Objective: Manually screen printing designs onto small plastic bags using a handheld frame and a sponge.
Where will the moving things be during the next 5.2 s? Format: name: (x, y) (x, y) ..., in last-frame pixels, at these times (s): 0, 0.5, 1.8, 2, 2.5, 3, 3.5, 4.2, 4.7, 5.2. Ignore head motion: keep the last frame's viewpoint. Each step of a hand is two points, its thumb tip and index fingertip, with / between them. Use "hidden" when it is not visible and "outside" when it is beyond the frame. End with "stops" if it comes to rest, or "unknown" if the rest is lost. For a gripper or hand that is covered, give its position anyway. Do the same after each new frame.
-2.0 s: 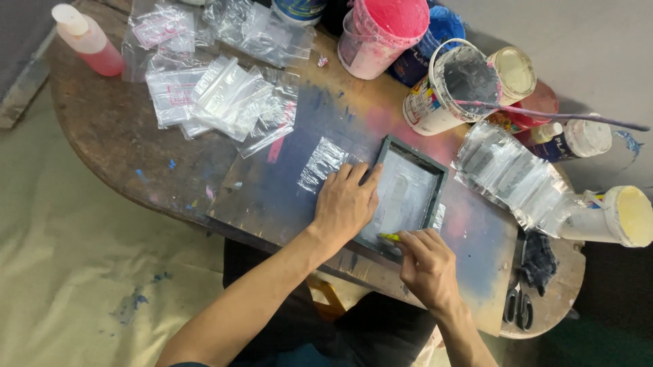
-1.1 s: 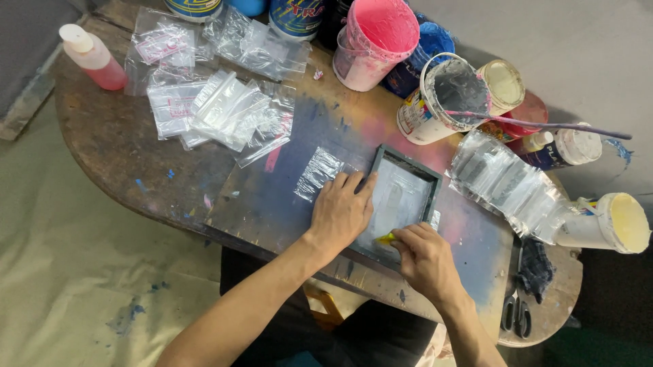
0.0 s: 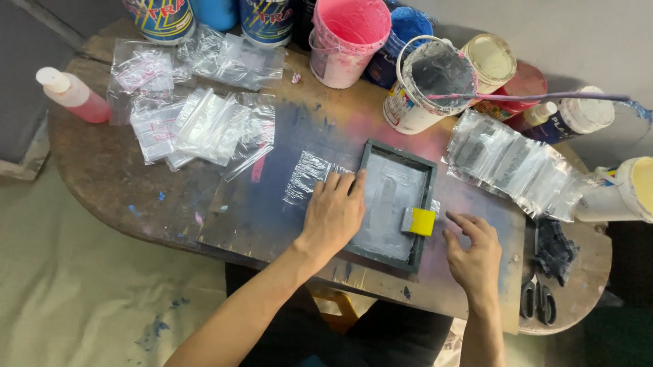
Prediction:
dark rectangular screen printing frame: (389, 207) (392, 207) (395, 207) (397, 207) (399, 208) (400, 208) (397, 209) (353, 181) (353, 191) (359, 195)
yellow sponge squeegee: (418, 221) (418, 221) (418, 221) (418, 221) (418, 221) (418, 221) (418, 221) (381, 193) (379, 205) (384, 210)
left hand: (359, 196)/(363, 174) (361, 195)/(366, 169) (365, 192)/(359, 169) (363, 193)/(361, 174) (365, 194)/(363, 173) (366, 194)/(363, 174) (364, 195)/(362, 174) (320, 165)/(315, 147) (320, 175)/(315, 157) (329, 179)/(324, 162)
right hand: (447, 230)/(449, 212) (432, 240)/(456, 202) (431, 242)/(446, 203) (433, 240)/(450, 202) (432, 242)/(450, 203) (432, 241)/(449, 202) (433, 240)/(450, 202) (445, 239)/(467, 205) (439, 238)/(455, 206) (438, 242)/(456, 209)

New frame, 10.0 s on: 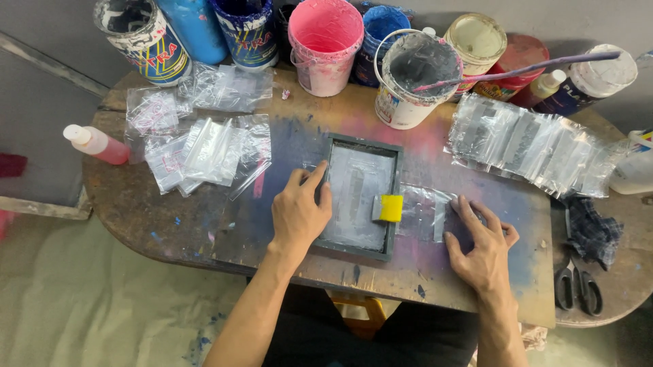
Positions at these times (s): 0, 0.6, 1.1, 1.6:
yellow sponge squeegee: (388, 208) (388, 208) (366, 173) (360, 171)
right hand: (450, 236)/(463, 196) (406, 208)/(417, 210) (373, 175)/(380, 173) (365, 175)/(368, 174)

